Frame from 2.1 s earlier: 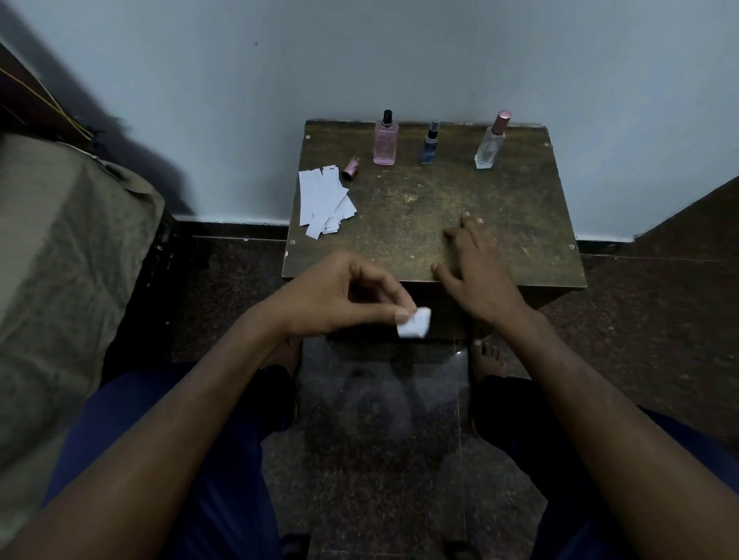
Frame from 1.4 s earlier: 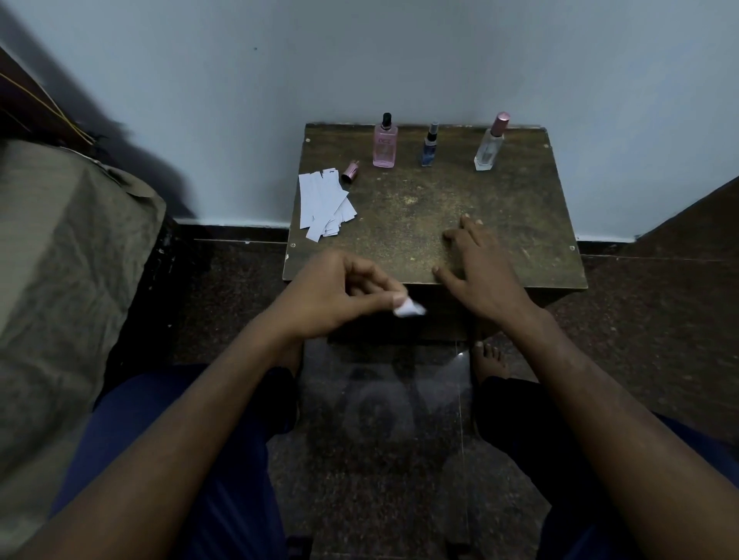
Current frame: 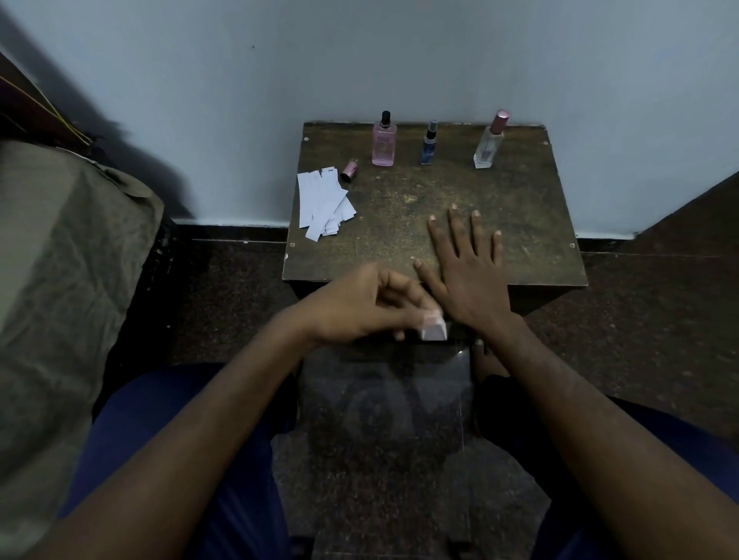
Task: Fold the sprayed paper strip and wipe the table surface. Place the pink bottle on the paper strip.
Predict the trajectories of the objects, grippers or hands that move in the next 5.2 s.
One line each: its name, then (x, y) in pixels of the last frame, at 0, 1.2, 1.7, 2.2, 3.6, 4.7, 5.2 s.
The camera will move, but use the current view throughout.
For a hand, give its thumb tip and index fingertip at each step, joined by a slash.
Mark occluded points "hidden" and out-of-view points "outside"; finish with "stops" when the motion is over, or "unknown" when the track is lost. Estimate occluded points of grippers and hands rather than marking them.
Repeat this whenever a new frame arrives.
white paper strip: (434, 329) (400, 276) (416, 291) (386, 289) (387, 290) (386, 223) (386, 223)
left hand: (426, 327)/(426, 325) (390, 245)/(400, 252) (404, 290)/(403, 293) (427, 293)/(423, 286) (378, 263)/(376, 262) (353, 153)/(346, 151) (361, 169)/(352, 160)
right hand: (420, 259)/(437, 218) (423, 260)/(438, 219) (420, 260)/(437, 219) (420, 259)/(438, 219) (420, 259)/(437, 221) (399, 172)/(401, 157) (379, 146)/(388, 129)

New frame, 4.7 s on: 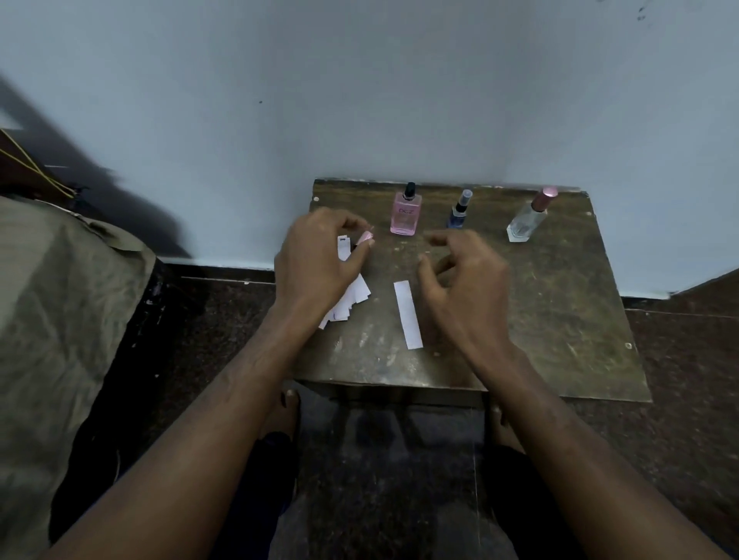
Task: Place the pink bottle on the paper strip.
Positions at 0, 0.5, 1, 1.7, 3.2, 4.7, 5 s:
white paper strip: (408, 314) (408, 314) (408, 314) (408, 314) (400, 265) stops
pink perfume bottle: (405, 214) (403, 214) (392, 231) (393, 242) (427, 203) (404, 224) (403, 225)
metallic pink bottle cap: (365, 238) (367, 246) (362, 188) (380, 206) (436, 168) (408, 199) (409, 201)
left hand: (371, 229)/(363, 225) (379, 242)/(368, 231) (350, 184)/(344, 181) (386, 214)/(372, 197) (400, 235)/(386, 231) (396, 238)/(384, 230) (393, 238)/(386, 230)
right hand: (426, 257)/(428, 239) (401, 219)/(412, 200) (392, 225)/(403, 215) (391, 233)/(402, 220) (435, 196)/(448, 190) (411, 222)/(419, 213) (409, 229)/(420, 212)

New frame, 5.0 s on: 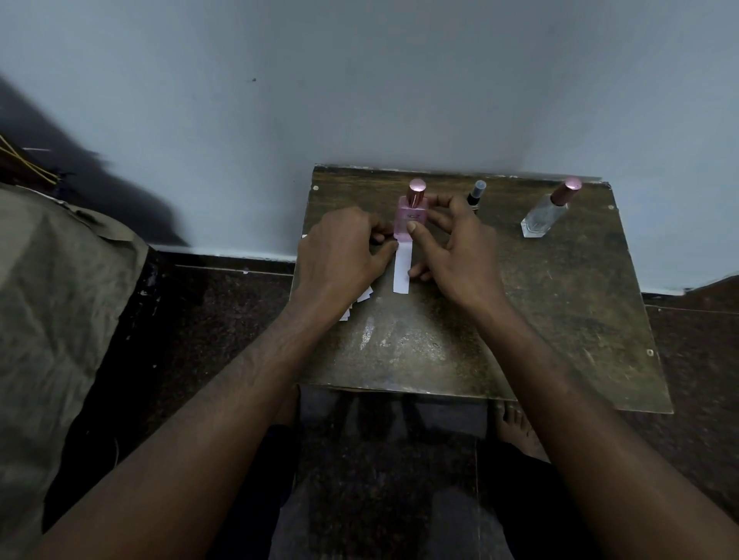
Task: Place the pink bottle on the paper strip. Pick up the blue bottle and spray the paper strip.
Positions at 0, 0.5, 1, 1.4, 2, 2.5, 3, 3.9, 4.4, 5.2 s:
white paper strip: hidden hidden hidden (342, 279) (365, 272) (409, 279) (438, 288) (463, 317) stops
small blue spray bottle: (475, 200) (475, 200) (475, 200) (475, 200) (475, 200) (475, 200) (475, 200) (475, 200) (475, 200) (472, 215)
left hand: (397, 232)/(390, 223) (323, 223)/(318, 221) (343, 290)/(328, 273) (345, 291)/(326, 272) (369, 269)/(362, 269) (407, 293)/(398, 286) (430, 314)/(426, 317) (468, 320)/(466, 296) (468, 301)/(465, 285) (455, 274)/(455, 268)
right hand: (415, 223)/(427, 204) (438, 251)/(448, 233) (359, 264)/(365, 251) (352, 268)/(361, 264) (391, 246)/(385, 250) (428, 245)/(427, 252) (456, 242)/(451, 247) (471, 272)/(470, 279) (497, 236)/(502, 225) (480, 201)/(482, 200)

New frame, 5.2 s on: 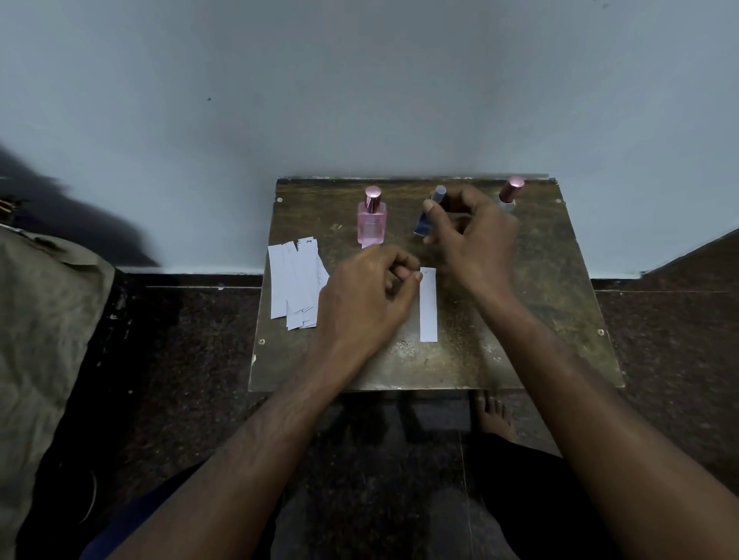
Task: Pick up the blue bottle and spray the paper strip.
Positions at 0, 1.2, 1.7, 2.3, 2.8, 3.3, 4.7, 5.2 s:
white paper strip: (428, 304) (428, 304) (428, 304) (428, 304) (428, 304) (428, 304) (439, 318) (426, 347)
small blue spray bottle: (428, 216) (431, 277) (414, 263) (425, 266) (442, 279) (461, 283) (512, 278) (479, 313)
small clear plastic cap: (439, 193) (450, 250) (502, 255) (498, 268) hidden hidden hidden (504, 278)
left hand: (415, 272)/(414, 267) (440, 279)/(439, 272) (423, 266)/(415, 252) (434, 268)/(427, 255) (445, 263)/(440, 255) (438, 252)/(439, 246) (445, 293)/(428, 281) (411, 303)/(408, 292)
right hand: (433, 203)/(435, 202) (447, 258)/(447, 253) (494, 259)/(509, 262) (505, 268)/(498, 266) (464, 263)/(443, 255) (464, 279)/(444, 275) (499, 270)/(488, 247) (463, 302)/(453, 279)

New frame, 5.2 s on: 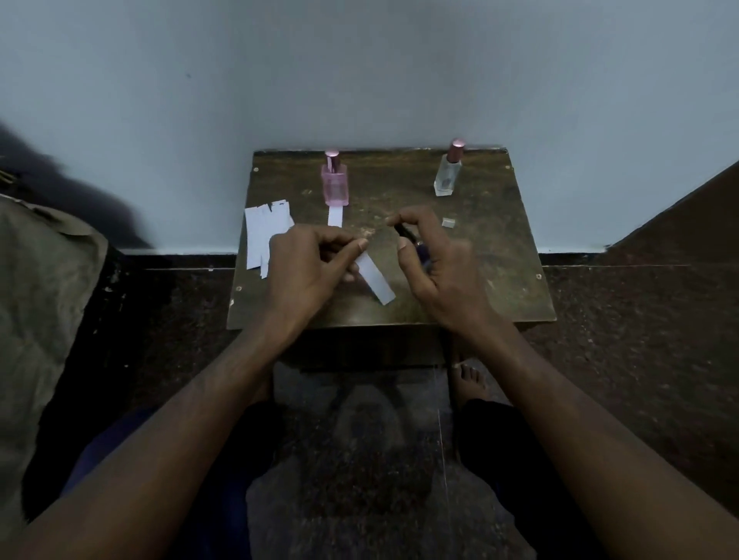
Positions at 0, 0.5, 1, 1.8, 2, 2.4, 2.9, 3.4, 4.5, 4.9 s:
white paper strip: (374, 277) (338, 389) (347, 408) (335, 402) (335, 403) (324, 398) (336, 402) (340, 401) (365, 322) (373, 312)
small blue spray bottle: (418, 247) (434, 407) (399, 387) hidden hidden hidden hidden (452, 345) (409, 223) (394, 188)
left hand: (362, 242)/(361, 236) (307, 364)/(301, 367) (313, 371)/(304, 378) (307, 368)/(300, 375) (308, 368)/(300, 376) (308, 371)/(300, 376) (315, 375)/(309, 380) (318, 375)/(313, 378) (354, 302)/(349, 302) (366, 292)/(363, 292)
right hand: (402, 236)/(394, 216) (407, 393)/(396, 361) (392, 375)/(373, 361) (408, 364)/(389, 350) (419, 365)/(400, 350) (437, 357)/(419, 354) (446, 358)/(431, 342) (453, 345)/(454, 318) (406, 225)/(415, 208) (396, 187)/(404, 175)

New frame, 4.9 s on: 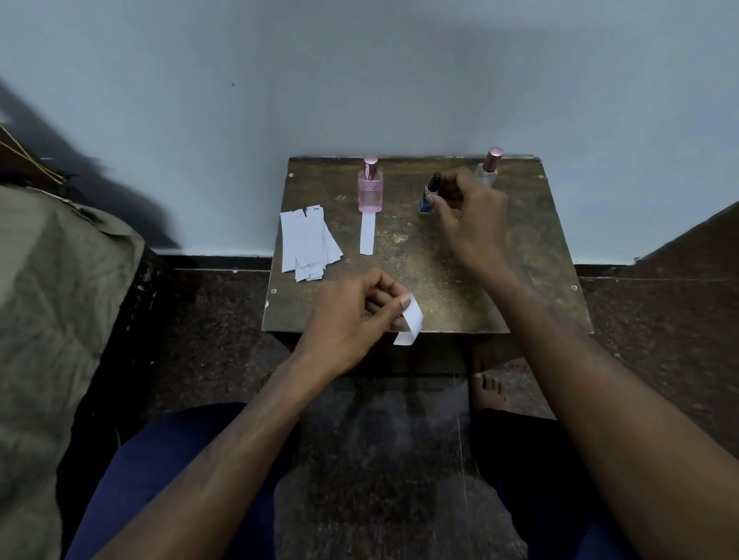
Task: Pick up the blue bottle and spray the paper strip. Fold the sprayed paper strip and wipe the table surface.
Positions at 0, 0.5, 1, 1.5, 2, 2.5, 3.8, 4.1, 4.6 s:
white paper strip: (411, 320) (406, 314) (394, 313) (413, 386) (400, 407) (394, 372) (418, 371) (411, 385) (423, 367)
left hand: (404, 299)/(400, 299) (402, 298)/(399, 298) (393, 298)/(387, 286) (390, 368)/(410, 364) (369, 429)/(375, 411) (359, 391)/(365, 379) (365, 375)/(350, 300) (369, 364)/(338, 291) (366, 371)/(336, 293)
right hand: (432, 195)/(441, 184) (428, 196)/(439, 177) (403, 279)/(399, 294) (429, 375)/(426, 369) (432, 396)/(433, 385) (431, 359)/(435, 361) (435, 393)/(440, 395) (454, 378)/(460, 376) (424, 391)/(429, 395)

